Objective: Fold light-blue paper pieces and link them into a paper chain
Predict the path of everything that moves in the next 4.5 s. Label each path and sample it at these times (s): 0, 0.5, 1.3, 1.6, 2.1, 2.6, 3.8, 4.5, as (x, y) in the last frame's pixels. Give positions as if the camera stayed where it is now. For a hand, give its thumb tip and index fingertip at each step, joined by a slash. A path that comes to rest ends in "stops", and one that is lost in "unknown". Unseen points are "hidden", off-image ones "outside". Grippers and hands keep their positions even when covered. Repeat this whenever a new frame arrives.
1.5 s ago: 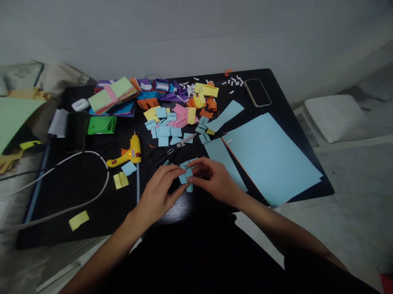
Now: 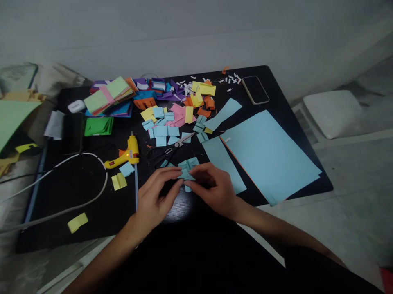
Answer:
left hand: (180, 183)/(182, 176) (184, 187)/(186, 175) (184, 173)/(185, 166) (186, 173)/(188, 165) (185, 172)/(188, 166) (186, 172)/(188, 166) (186, 172)/(189, 168) (184, 171)/(189, 165)
right hand: (186, 183)/(190, 174) (190, 179)/(189, 176) (194, 168)/(187, 167) (193, 168)/(187, 166) (196, 167)/(188, 165) (196, 166)/(188, 165) (194, 166)/(189, 167) (194, 167)/(186, 160)

